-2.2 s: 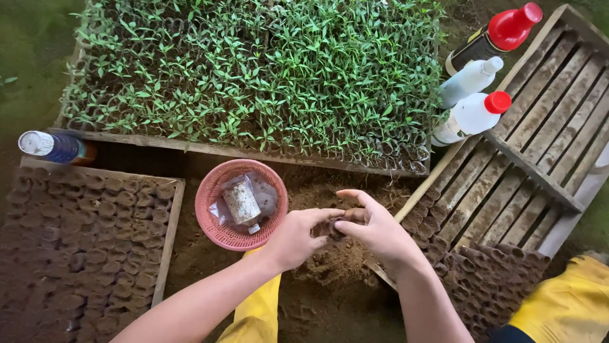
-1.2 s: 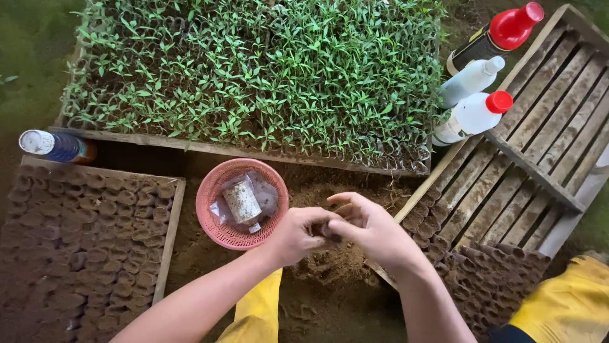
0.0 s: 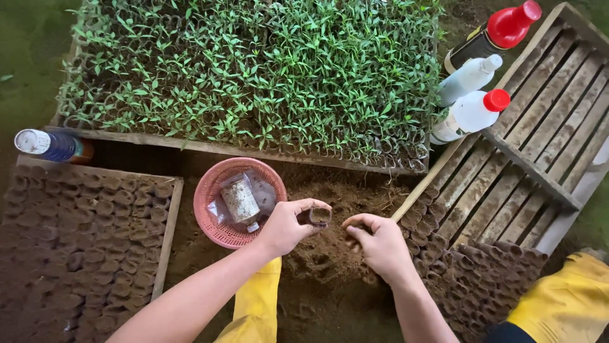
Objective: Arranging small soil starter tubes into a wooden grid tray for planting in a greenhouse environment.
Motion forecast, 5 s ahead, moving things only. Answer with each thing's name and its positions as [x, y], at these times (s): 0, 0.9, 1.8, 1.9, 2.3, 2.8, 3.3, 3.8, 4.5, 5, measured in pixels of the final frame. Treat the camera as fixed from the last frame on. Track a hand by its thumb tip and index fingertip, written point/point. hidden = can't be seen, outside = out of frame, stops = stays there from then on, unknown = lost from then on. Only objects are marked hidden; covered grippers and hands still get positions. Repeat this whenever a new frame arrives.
right hand: [349, 230]/[340, 230] [342, 228]/[323, 214] [330, 229]/[329, 217] [331, 226]/[329, 222] [340, 225]/[337, 225] [339, 224]/[336, 227] [321, 225]/[329, 199] [326, 225]/[329, 196] [329, 219]/[329, 197] [337, 257]/[326, 252]

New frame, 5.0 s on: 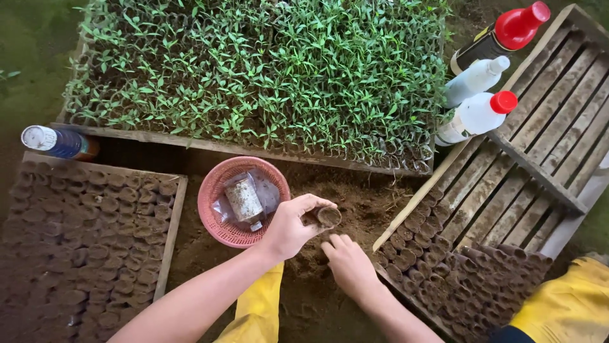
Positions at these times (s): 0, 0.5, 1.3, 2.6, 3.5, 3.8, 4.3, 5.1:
left hand: [324, 224]/[336, 208] [324, 225]/[336, 209] [336, 230]/[342, 212] [330, 233]/[339, 215] [331, 227]/[336, 210] stops
right hand: [339, 257]/[328, 252] [351, 237]/[347, 229] [348, 220]/[343, 205] [333, 219]/[330, 197] [331, 219]/[332, 194] [333, 220]/[334, 193] [327, 221]/[327, 195] [360, 216]/[347, 203]

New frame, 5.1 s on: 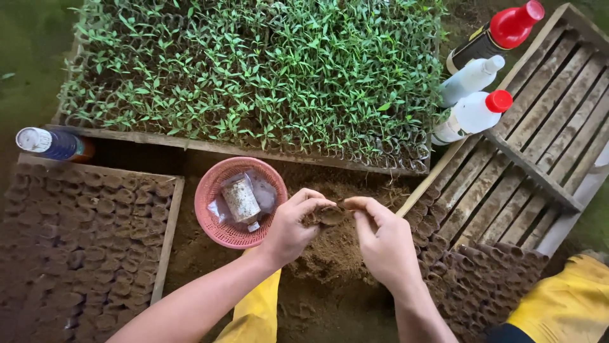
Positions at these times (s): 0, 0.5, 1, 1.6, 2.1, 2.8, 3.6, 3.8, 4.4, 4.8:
small soil-filled plastic tube: [328, 216] [327, 216] [335, 216] [427, 219] [509, 237] [499, 244] [486, 243] stops
left hand: [330, 223]/[334, 203] [319, 223]/[332, 204] [323, 225]/[341, 205] [390, 241]/[415, 202] [488, 247]/[513, 225] [481, 237]/[491, 234] [472, 234]/[482, 235] [470, 233]/[481, 234] [476, 239]/[492, 239] [478, 240]/[495, 239]
right hand: [356, 215]/[344, 203] [343, 213]/[342, 214] [350, 213]/[350, 217] [451, 225]/[448, 223] [529, 243]/[526, 240] [517, 247]/[516, 247] [507, 250]/[507, 246] [517, 252]/[511, 239] [498, 254]/[492, 242] [503, 255]/[495, 241]

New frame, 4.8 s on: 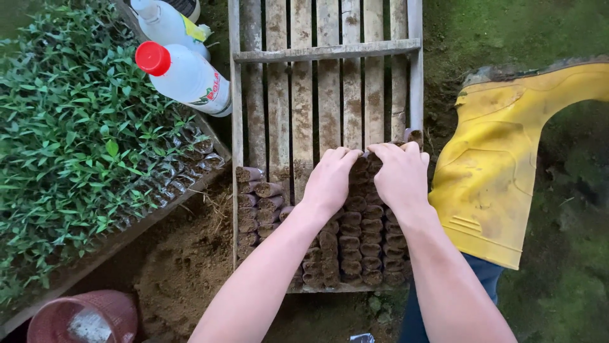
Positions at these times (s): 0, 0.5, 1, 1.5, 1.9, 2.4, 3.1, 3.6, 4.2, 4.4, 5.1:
small soil-filled plastic tube: [361, 164] [338, 186] hidden hidden hidden hidden hidden hidden hidden hidden hidden
left hand: [342, 171]/[359, 155] [325, 181]/[328, 166] [122, 330]/[127, 313] outside outside outside/[74, 336] outside outside outside outside outside
right hand: [385, 160]/[371, 150] [355, 155]/[355, 153] [143, 308]/[133, 305] outside [101, 334]/[99, 330] [96, 334]/[102, 333] outside outside outside outside outside

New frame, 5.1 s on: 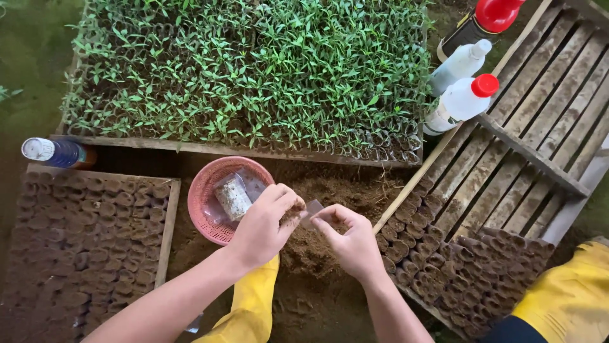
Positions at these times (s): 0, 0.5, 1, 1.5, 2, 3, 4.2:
left hand: [303, 213]/[301, 210] [307, 211]/[301, 215] [301, 210]/[298, 213] [305, 206]/[307, 207] [311, 214]/[310, 213] [313, 218]/[314, 220] [305, 213]/[305, 216]
right hand: [312, 224]/[310, 220] [312, 221]/[309, 217] [336, 211]/[332, 208] [313, 236]/[321, 213] [325, 217]/[323, 211] [332, 209]/[324, 200] [311, 246]/[316, 226]

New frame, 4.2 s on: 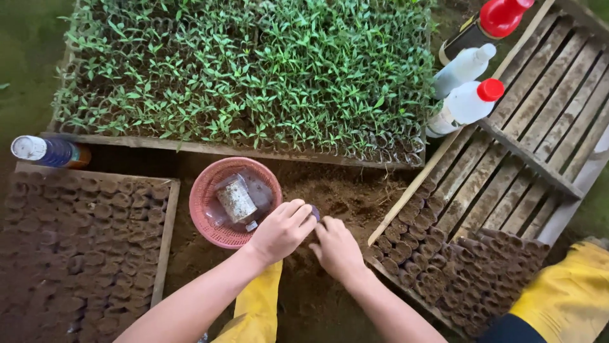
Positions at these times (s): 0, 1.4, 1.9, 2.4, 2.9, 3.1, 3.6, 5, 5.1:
small translucent plastic tube sleeve: [313, 213] hidden [319, 220] [322, 220] [324, 220] [321, 225] [323, 227] [312, 216] [312, 216]
left hand: [310, 216]/[310, 219] [324, 224]/[329, 221] [329, 238]/[329, 192] [330, 227]/[336, 213] [328, 225]/[335, 218] [333, 231]/[332, 226] [333, 235]/[337, 225] [329, 228]/[325, 211] [328, 228]/[324, 211]
right hand: [313, 248]/[318, 228] [330, 216]/[318, 202] [325, 222]/[313, 205] [319, 229]/[327, 214] [325, 226]/[327, 212] [329, 218]/[332, 214] [322, 226]/[333, 215] [341, 232]/[335, 226] [344, 222]/[337, 215]

